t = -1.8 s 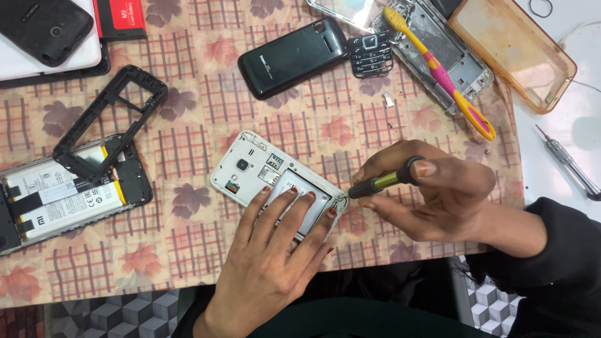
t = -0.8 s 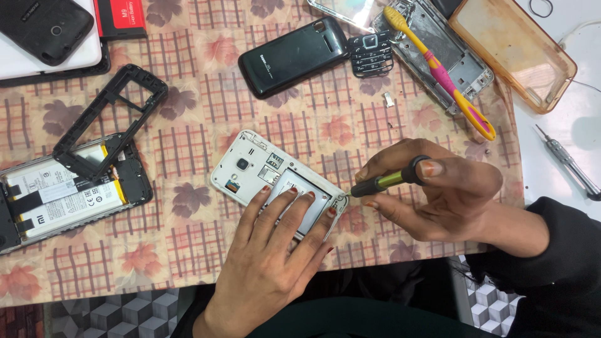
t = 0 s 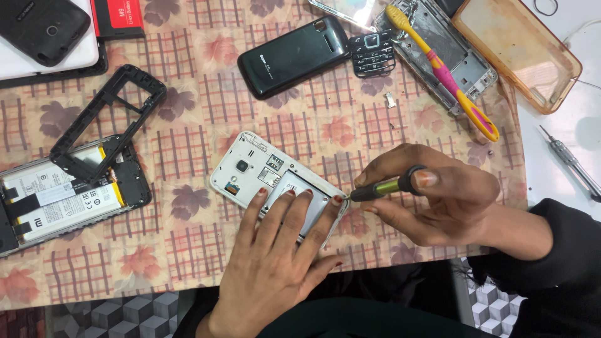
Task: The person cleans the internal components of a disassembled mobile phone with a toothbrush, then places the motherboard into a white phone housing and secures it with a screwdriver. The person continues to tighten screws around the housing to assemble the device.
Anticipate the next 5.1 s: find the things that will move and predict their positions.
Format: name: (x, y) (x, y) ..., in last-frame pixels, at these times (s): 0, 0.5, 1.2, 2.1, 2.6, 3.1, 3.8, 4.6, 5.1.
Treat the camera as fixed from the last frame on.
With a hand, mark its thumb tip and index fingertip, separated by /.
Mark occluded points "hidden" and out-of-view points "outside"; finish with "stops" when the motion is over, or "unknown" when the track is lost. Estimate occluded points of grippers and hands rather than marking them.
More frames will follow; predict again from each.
green and black screwdriver: (385, 188) (386, 203) (392, 178) (390, 178) (380, 208) (386, 199) (382, 196) (371, 199) (387, 205)
left hand: (340, 262)/(329, 204) (342, 259)/(333, 203) (331, 246)/(333, 207) (333, 247)/(327, 207) (317, 263)/(316, 218) (317, 259)/(323, 239) (313, 260)/(320, 236) (313, 259)/(318, 240) (316, 257)/(317, 244)
right hand: (371, 209)/(402, 165) (375, 220)/(394, 197) (388, 193)/(420, 151) (385, 199)/(421, 155) (387, 228)/(410, 210) (387, 234)/(370, 190) (345, 230)/(386, 180) (377, 214)/(386, 197) (363, 230)/(382, 203)

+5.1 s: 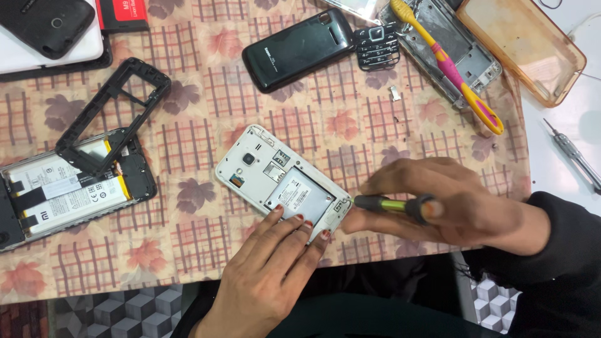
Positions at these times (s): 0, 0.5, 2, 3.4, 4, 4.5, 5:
green and black screwdriver: (392, 205) (478, 71) (422, 191) (415, 198) (389, 243) (390, 192) (378, 229)
left hand: (318, 256)/(319, 243) (321, 252)/(324, 233) (328, 244)/(320, 239) (325, 244)/(318, 241) stops
right hand: (366, 229)/(387, 203) (444, 108)/(562, 6) (454, 186)/(406, 200) (466, 193)/(398, 200) (412, 271)/(367, 227) (382, 216)/(411, 191) (355, 235)/(389, 231)

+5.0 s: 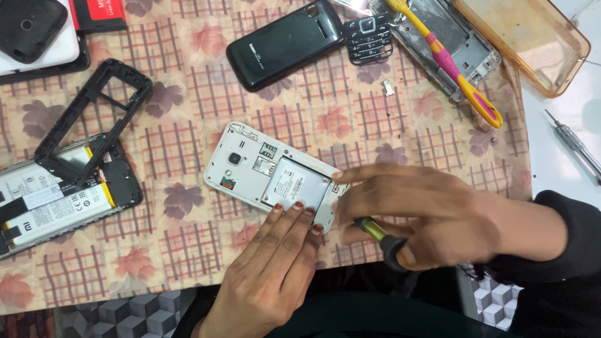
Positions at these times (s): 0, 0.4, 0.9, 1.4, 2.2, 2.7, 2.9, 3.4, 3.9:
green and black screwdriver: (374, 230) (388, 196) (461, 103) (454, 106) (389, 187) (390, 190) (390, 200) (375, 251) (362, 259)
left hand: (315, 244)/(310, 240) (317, 244)/(310, 238) (317, 245)/(311, 238) (314, 245)/(309, 239) (317, 240)/(315, 223) (318, 241)/(317, 220) (316, 241)/(317, 220) (317, 242)/(315, 227) (315, 243)/(309, 235)
right hand: (350, 237)/(384, 233) (364, 217)/(411, 184) (447, 118)/(515, 67) (435, 123)/(500, 74) (368, 208)/(413, 172) (389, 216)/(437, 168) (390, 225)/(409, 186) (406, 277)/(359, 232) (380, 296)/(333, 241)

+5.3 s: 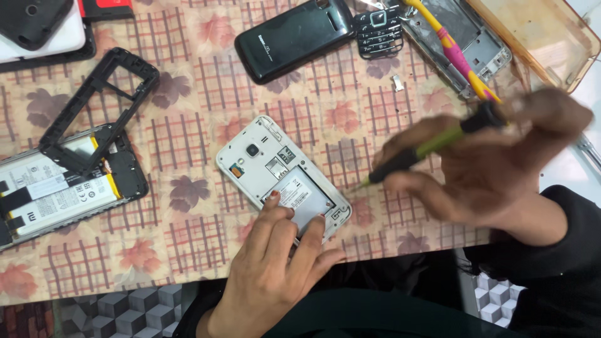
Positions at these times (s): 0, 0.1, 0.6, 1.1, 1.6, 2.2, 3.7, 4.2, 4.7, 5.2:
white phone with open back: (284, 181) (284, 183) (271, 173) (262, 191) (264, 190) (263, 189) (288, 187) stops
green and black screwdriver: (432, 146) (422, 133) (453, 99) (477, 73) (473, 71) (499, 56) (446, 159) (415, 179) (413, 183) (395, 243)
left hand: (340, 257)/(319, 222) (333, 253)/(319, 224) (204, 211)/(195, 180) (259, 235)/(265, 197) (298, 250)/(302, 222) (296, 243)/(296, 232) (323, 236)/(316, 210) (337, 245)/(335, 218) (334, 245)/(334, 220) (332, 245)/(333, 220)
right hand: (393, 174)/(471, 103) (389, 161)/(473, 87) (416, 126)/(524, 46) (442, 102)/(582, 31) (448, 94)/(566, 12) (457, 77)/(529, 18) (413, 184)/(518, 118) (384, 199)/(457, 156) (414, 213)/(427, 171) (428, 270)/(364, 236)

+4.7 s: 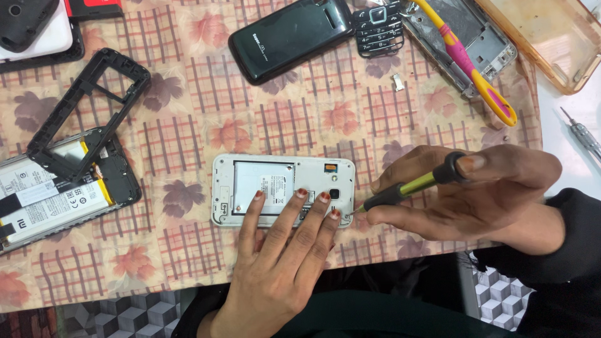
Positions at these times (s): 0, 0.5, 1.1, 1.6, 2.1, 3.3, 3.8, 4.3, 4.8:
green and black screwdriver: (412, 187) (393, 250) (398, 255) (407, 235) (396, 258) (384, 202) (516, 9) (498, 18) (513, 52)
left hand: (332, 247)/(331, 223) (329, 248)/(331, 222) (332, 249)/(330, 226) (329, 248)/(331, 218) (330, 249)/(329, 223) (328, 250)/(331, 220) (330, 251)/(332, 222) (327, 250)/(332, 222) (328, 258)/(331, 236)
right hand: (413, 217)/(427, 175) (427, 279)/(362, 242) (427, 301)/(351, 241) (435, 240)/(366, 218) (443, 277)/(370, 243) (381, 230)/(389, 195) (485, 42)/(517, 14) (472, 48)/outside (452, 93)/(494, 39)

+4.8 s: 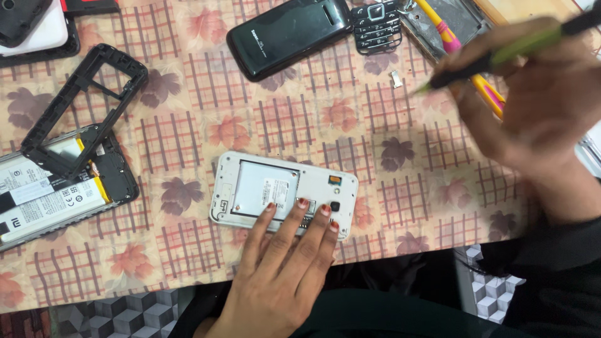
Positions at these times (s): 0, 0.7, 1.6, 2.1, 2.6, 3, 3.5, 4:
green and black screwdriver: (514, 50) (442, 154) (437, 154) (438, 150) (433, 118) (436, 137) (444, 143) (436, 140)
right hand: (452, 90)/(496, 36) (416, 181)/(438, 117) (421, 192)/(421, 153) (417, 176)/(480, 89) (412, 150)/(470, 82) (412, 167)/(470, 105) (414, 168)/(498, 88) (408, 164)/(473, 106)

